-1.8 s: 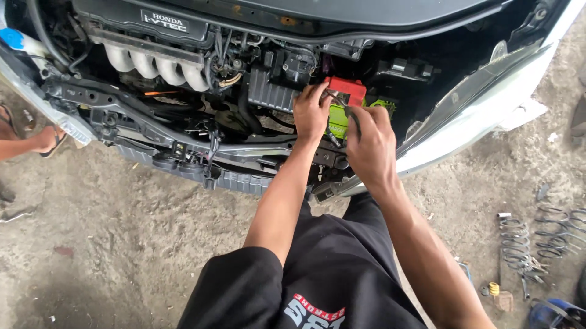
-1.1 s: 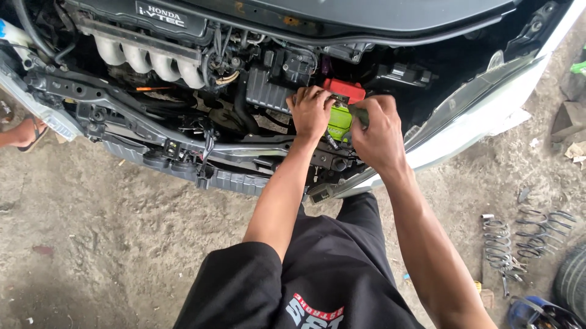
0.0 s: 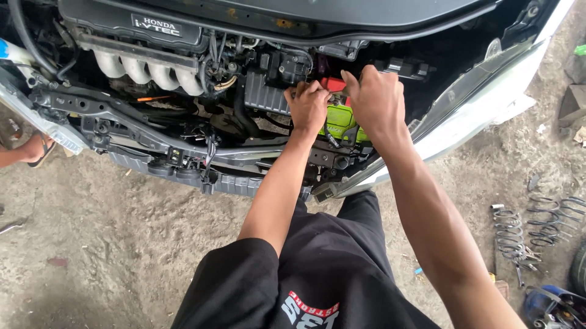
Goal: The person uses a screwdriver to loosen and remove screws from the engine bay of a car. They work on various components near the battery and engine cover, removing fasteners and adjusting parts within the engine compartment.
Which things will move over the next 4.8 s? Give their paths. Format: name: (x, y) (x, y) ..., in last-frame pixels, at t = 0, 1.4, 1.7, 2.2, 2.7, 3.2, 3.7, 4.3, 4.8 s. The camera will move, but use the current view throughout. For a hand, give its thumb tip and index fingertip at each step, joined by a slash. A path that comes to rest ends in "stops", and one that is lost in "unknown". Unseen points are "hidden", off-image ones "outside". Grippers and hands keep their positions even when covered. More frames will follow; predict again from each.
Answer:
green-handled screwdriver: hidden (348, 91) (362, 92) (356, 112) (361, 172) (359, 172) (353, 172) (355, 173) (360, 164)
left hand: (329, 95)/(327, 96) (328, 96)/(329, 89) (329, 97)/(330, 89) (330, 101)/(330, 89) (338, 162)/(333, 152) (334, 145)/(339, 152) (340, 147)/(343, 152) (329, 160)/(329, 163) (327, 161)/(328, 149)
right hand: (344, 77)/(360, 86) (346, 77)/(364, 81) (355, 95)/(376, 87) (354, 121)/(359, 116) (362, 182)/(363, 170) (358, 179)/(360, 168) (354, 178)/(355, 166) (354, 182)/(355, 170) (355, 171)/(358, 163)

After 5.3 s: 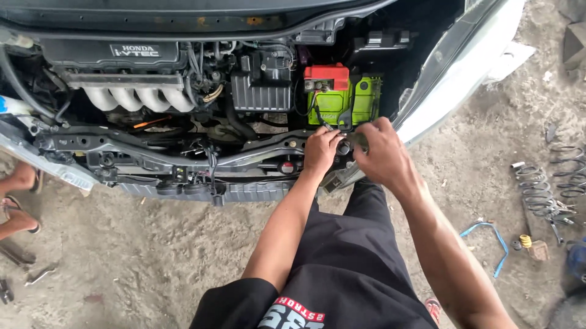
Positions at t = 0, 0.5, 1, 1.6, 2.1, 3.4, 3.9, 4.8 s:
green-handled screwdriver: (355, 138) (336, 128) (343, 131) (351, 134) (342, 138) (348, 153) (348, 153) (343, 151)
left hand: (341, 138)/(340, 132) (331, 132)/(333, 128) (327, 134)/(329, 132) (332, 132)/(333, 127) (330, 136)/(333, 131) (328, 143)/(334, 138) (326, 144)/(334, 142) (330, 151)/(332, 148)
right hand: (353, 148)/(356, 136) (331, 116)/(338, 114) (327, 120)/(329, 114) (350, 124)/(358, 122) (340, 144)/(344, 134) (356, 148)/(355, 146) (355, 148)/(356, 145) (349, 139)/(353, 136)

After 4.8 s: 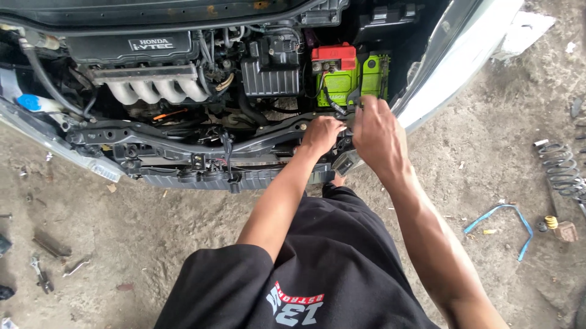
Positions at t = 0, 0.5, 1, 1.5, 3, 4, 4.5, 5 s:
green-handled screwdriver: (352, 122) (352, 124) (353, 125) (346, 128) hidden (344, 120) (345, 125) (369, 154)
left hand: (340, 130)/(342, 127) (341, 130)/(342, 125) (343, 128)/(344, 124) (341, 131)/(342, 128) (338, 133)/(341, 123) (340, 130)/(343, 123) (340, 131)/(342, 123) (363, 168)/(363, 143)
right hand: (357, 109)/(361, 107) (346, 114)/(363, 116) (353, 117)/(370, 116) (342, 121)/(362, 114) (341, 116)/(357, 112) (345, 111)/(365, 114) (340, 132)/(362, 121) (369, 158)/(376, 152)

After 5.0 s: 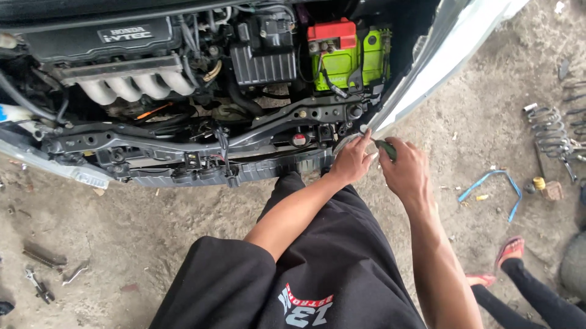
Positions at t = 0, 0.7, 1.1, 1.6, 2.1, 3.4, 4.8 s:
green-handled screwdriver: (379, 143) (376, 140) (373, 134) (369, 130) (370, 132) (368, 138) (370, 134)
left hand: (370, 155)/(369, 129) (363, 152)/(362, 128) (363, 137)/(364, 126) (363, 135)/(360, 121) (363, 136)/(361, 123) (360, 140)/(359, 126) (363, 136)/(360, 122)
right hand: (381, 148)/(386, 140) (376, 147)/(381, 143) (374, 132)/(386, 138) (368, 123)/(384, 130) (376, 127)/(388, 131) (366, 140)/(383, 140) (371, 132)/(385, 135)

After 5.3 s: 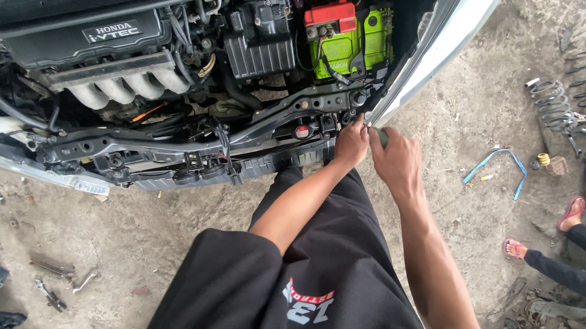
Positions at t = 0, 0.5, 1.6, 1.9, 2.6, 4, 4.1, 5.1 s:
green-handled screwdriver: (375, 131) (351, 143) (346, 158) (345, 155) (346, 156) stops
left hand: (364, 131)/(364, 115) (343, 144)/(335, 126) (345, 124)/(341, 122) (344, 121)/(340, 118) (345, 120)/(339, 116) (351, 132)/(342, 131) (350, 130)/(347, 130) (350, 129)/(344, 127)
right hand: (368, 132)/(375, 136) (350, 152)/(355, 143) (344, 176)/(347, 174) (345, 172)/(346, 170) (353, 174)/(350, 174) (352, 167)/(346, 170) (351, 167)/(348, 170) (359, 168)/(349, 170)

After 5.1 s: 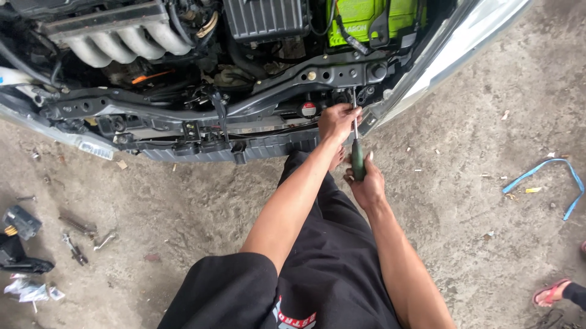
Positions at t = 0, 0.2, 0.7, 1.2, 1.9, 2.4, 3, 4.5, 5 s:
green-handled screwdriver: (356, 141) (355, 140) (353, 141) (342, 139) (345, 140) (341, 141) (340, 141) (346, 142) (346, 141)
left hand: (357, 107)/(351, 106) (357, 107)/(352, 105) (356, 108)/(349, 105) (343, 107)/(336, 105) (345, 106)/(338, 105) (344, 104)/(335, 102) (343, 103)/(334, 101) (348, 104)/(343, 102) (347, 108)/(341, 104)
right hand: (364, 155)/(353, 157) (355, 156)/(356, 157) (362, 155)/(347, 157) (351, 152)/(342, 158) (346, 156)/(348, 156) (351, 152)/(337, 158) (342, 155)/(339, 159) (347, 154)/(347, 157) (348, 155)/(345, 157)

